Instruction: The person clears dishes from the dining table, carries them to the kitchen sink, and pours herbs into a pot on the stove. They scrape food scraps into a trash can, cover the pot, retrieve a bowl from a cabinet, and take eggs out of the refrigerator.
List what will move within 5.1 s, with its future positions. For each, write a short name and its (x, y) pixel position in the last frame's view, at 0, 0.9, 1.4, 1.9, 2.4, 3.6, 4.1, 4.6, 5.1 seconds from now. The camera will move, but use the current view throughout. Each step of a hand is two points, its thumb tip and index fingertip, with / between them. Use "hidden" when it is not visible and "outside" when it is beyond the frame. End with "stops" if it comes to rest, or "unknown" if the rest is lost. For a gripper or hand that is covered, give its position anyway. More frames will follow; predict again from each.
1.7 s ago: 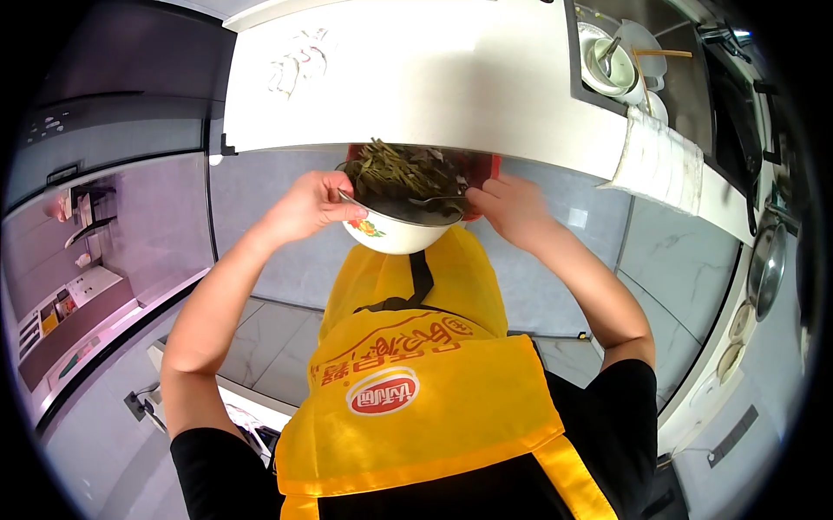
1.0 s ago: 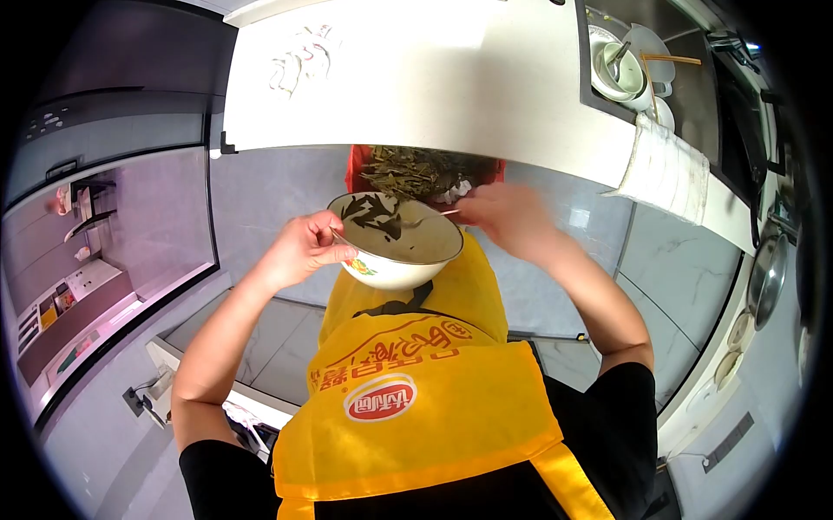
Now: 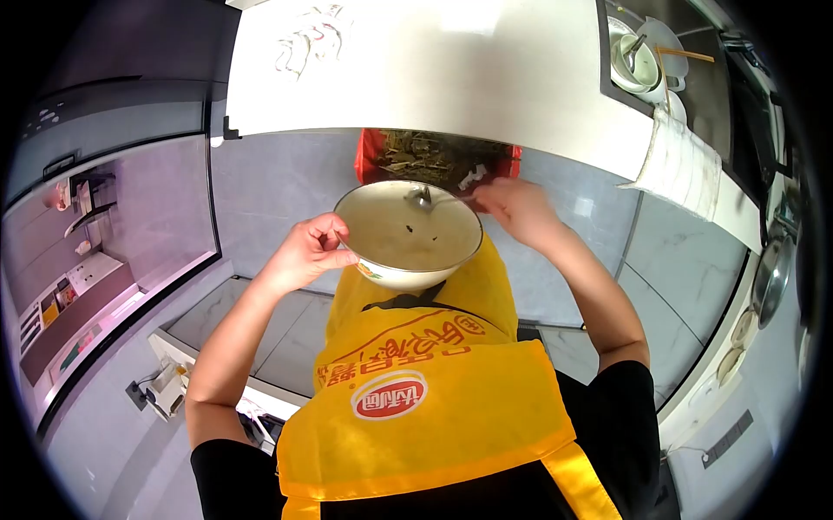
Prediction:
large cream enamel bowl: (407, 234) (351, 233) (377, 217) (377, 159) (359, 232) (377, 224) (457, 225) (626, 155) (678, 73)
long metal spoon: (442, 199) (434, 213) (426, 226) (445, 199) (451, 206) (465, 191) (515, 213) (624, 127) (685, 73)
left hand: (357, 258)/(345, 244) (313, 292)/(296, 278) (313, 285)/(297, 268) (354, 281)/(351, 276) (406, 304)/(391, 305) (414, 299)/(399, 297) (483, 336)/(452, 335) (613, 278)/(617, 250) (659, 246)/(698, 175)
right hand: (487, 201)/(482, 194) (501, 185)/(503, 189) (489, 289)/(491, 271) (499, 204)/(494, 199) (495, 197)/(488, 193) (512, 187)/(503, 181) (560, 204)/(557, 195) (654, 140)/(648, 134) (716, 107)/(708, 108)

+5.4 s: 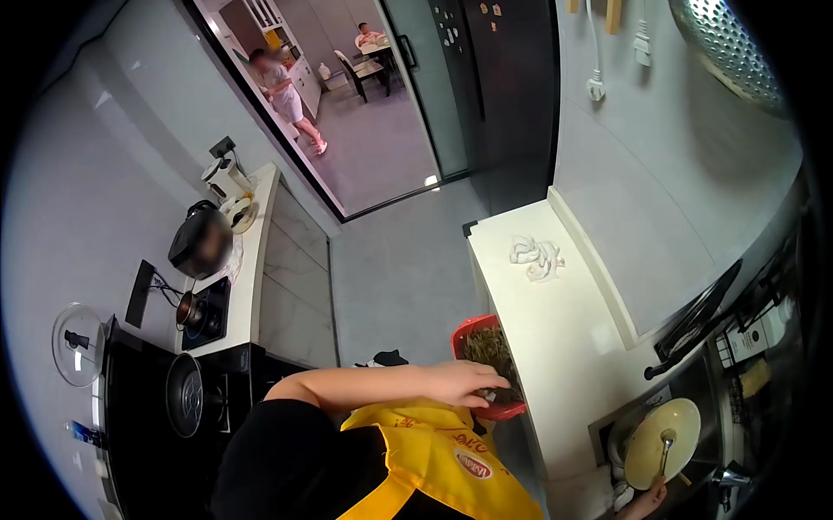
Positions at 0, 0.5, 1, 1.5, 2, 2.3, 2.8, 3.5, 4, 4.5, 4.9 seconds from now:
large cream enamel bowl: (661, 443) (677, 442) (659, 448) (649, 448) stops
long metal spoon: (665, 454) (669, 457) (662, 463) (653, 462) (651, 467) (670, 450) (517, 329) (369, 280) (464, 351) (562, 437) (582, 452)
left hand: (484, 408)/(507, 388) (383, 375)/(387, 365) (392, 368)/(397, 359) (395, 367)/(400, 359) (396, 368)/(401, 359) (395, 370)/(398, 361) (363, 384)/(365, 381) (368, 289)/(387, 299) (473, 356)/(470, 376) (568, 438)/(561, 456) (587, 452)/(580, 468)
right hand: (660, 474)/(661, 476) (664, 478)/(662, 470) (661, 480)/(655, 485) (653, 479)/(646, 485) (657, 480)/(641, 494) (674, 477)/(659, 488) (556, 339)/(554, 364) (374, 302)/(369, 314) (685, 495)/(680, 492) unknown

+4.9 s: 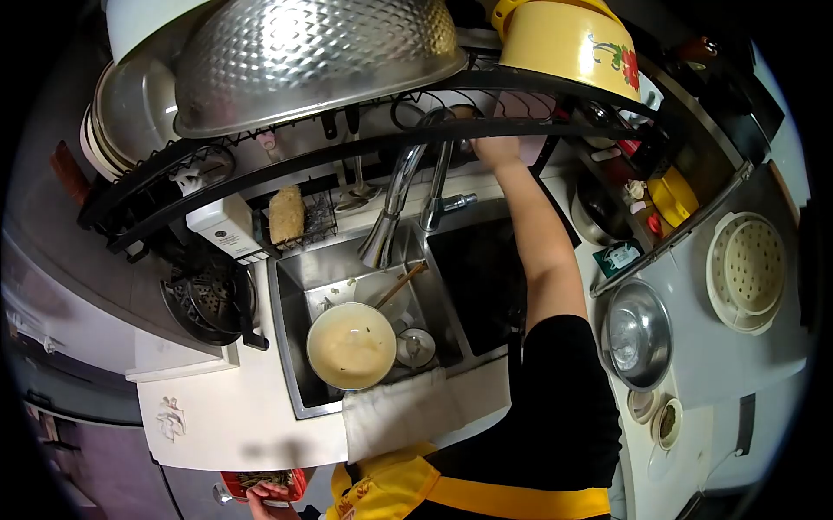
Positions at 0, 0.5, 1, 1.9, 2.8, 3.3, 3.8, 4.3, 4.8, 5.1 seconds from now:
long metal spoon: (245, 498) (251, 493) (255, 496) outside hidden hidden hidden hidden hidden hidden
glass pot lid: (465, 117) (472, 114) (491, 116) (459, 282) hidden hidden hidden hidden hidden hidden
left hand: (248, 492)/(267, 496) (252, 488)/(271, 491) (257, 488)/(273, 494) outside unknown
right hand: (465, 130)/(477, 128) (464, 130)/(478, 125) (495, 123)/(490, 125) (467, 248)/(424, 270) unknown

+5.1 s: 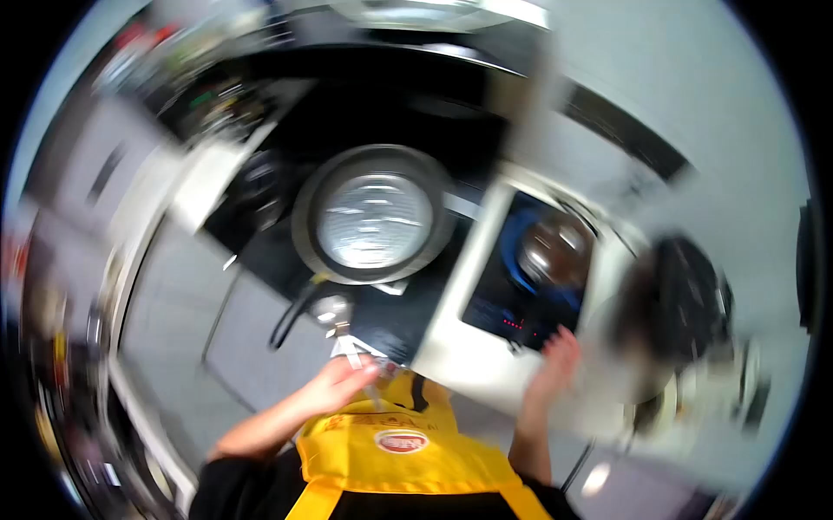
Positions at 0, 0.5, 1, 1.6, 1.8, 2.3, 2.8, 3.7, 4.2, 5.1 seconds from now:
long metal spoon: (349, 348) (220, 388) (147, 427) (203, 512) (209, 513) hidden hidden hidden hidden hidden
black glass dish cabinet door: hidden (149, 127) (149, 127) (149, 127) (149, 127) (149, 127) (149, 110) (116, 150) stops
small white bowl: hidden hidden hidden hidden hidden hidden hidden (132, 90) (165, 70) (96, 192)
left hand: (374, 369)/(370, 385) (238, 395)/(250, 410) (150, 426)/(155, 421) (207, 513)/(209, 514) (215, 515)/(220, 517) (128, 330)/(128, 328) (129, 222)/(127, 224) (114, 179)/(107, 174) (116, 180)/(109, 178) (117, 177)/(113, 175)
right hand: (562, 343)/(561, 332) (301, 390)/(307, 395) (162, 387)/(163, 384) (139, 343)/(136, 335) (134, 323)/(131, 315) (129, 252)/(129, 251) (172, 132)/(178, 130) (132, 117)/(133, 115) (164, 63)/(165, 53) (107, 186)/(103, 188)

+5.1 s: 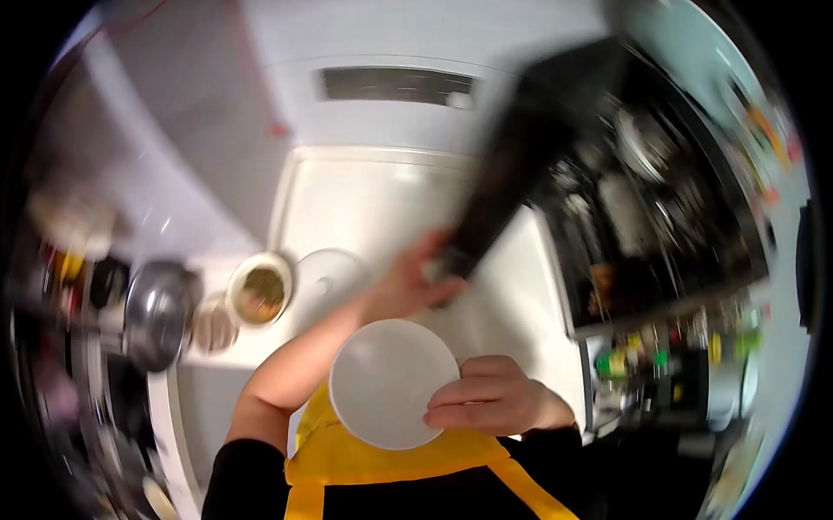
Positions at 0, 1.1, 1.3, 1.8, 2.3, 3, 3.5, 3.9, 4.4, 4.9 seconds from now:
small white bowl: (394, 383) outside hidden hidden hidden hidden hidden hidden hidden hidden
left hand: (461, 282)/(453, 236) outside unknown
right hand: (456, 415)/(439, 416) outside outside unknown

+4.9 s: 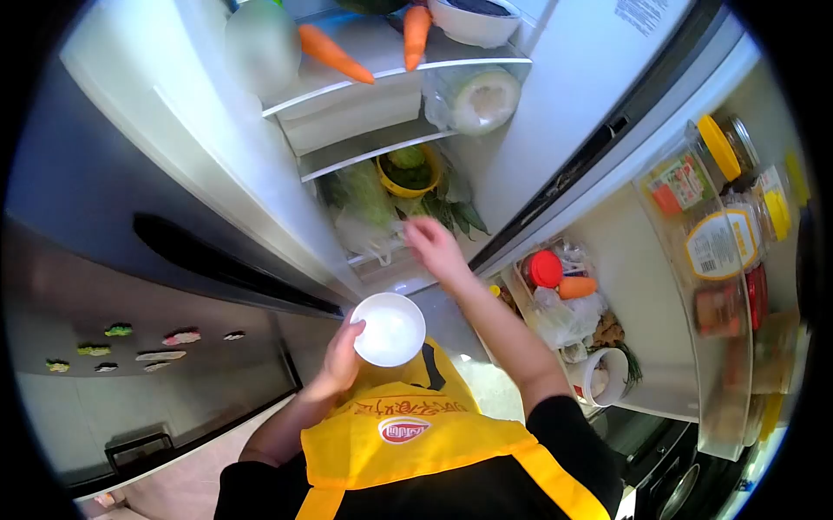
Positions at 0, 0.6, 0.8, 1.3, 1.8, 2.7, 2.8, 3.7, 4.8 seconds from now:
small white bowl: (388, 329) (382, 299) (388, 273) (393, 261) (395, 260) (356, 143) (355, 132) (378, 117) (421, 153)
dark gray refrigerator door with shelves: (664, 286) (664, 286) (664, 286) (664, 286) (664, 286) (664, 286) (664, 286) (659, 247) (663, 231)
white plastic egg drawer: (354, 120) (365, 150) (375, 167) (368, 172) (368, 172) (355, 118) (355, 112) (363, 120) (355, 119)
brown egg: hidden (319, 160) (319, 160) (326, 172) (375, 126) (558, 308) (552, 367) (652, 415) (651, 415)
brown egg: hidden (350, 156) (350, 156) (350, 156) (350, 156) (557, 337) (552, 388) hidden hidden
left hand: (360, 324)/(373, 306) (354, 297)/(364, 270) (357, 265)/(371, 232) (362, 256)/(375, 230) (362, 256)/(376, 229) (334, 155)/(337, 133) (333, 145)/(334, 124) (354, 116)/(369, 93) (395, 152)/(375, 119)
right hand: (408, 231)/(404, 227) (401, 171)/(387, 173) (414, 192)/(395, 198) (351, 177)/(350, 160) (388, 110)/(383, 117) (566, 304)/(539, 294) (563, 361)/(540, 357) (667, 402)/(662, 399) (666, 401)/(662, 389)

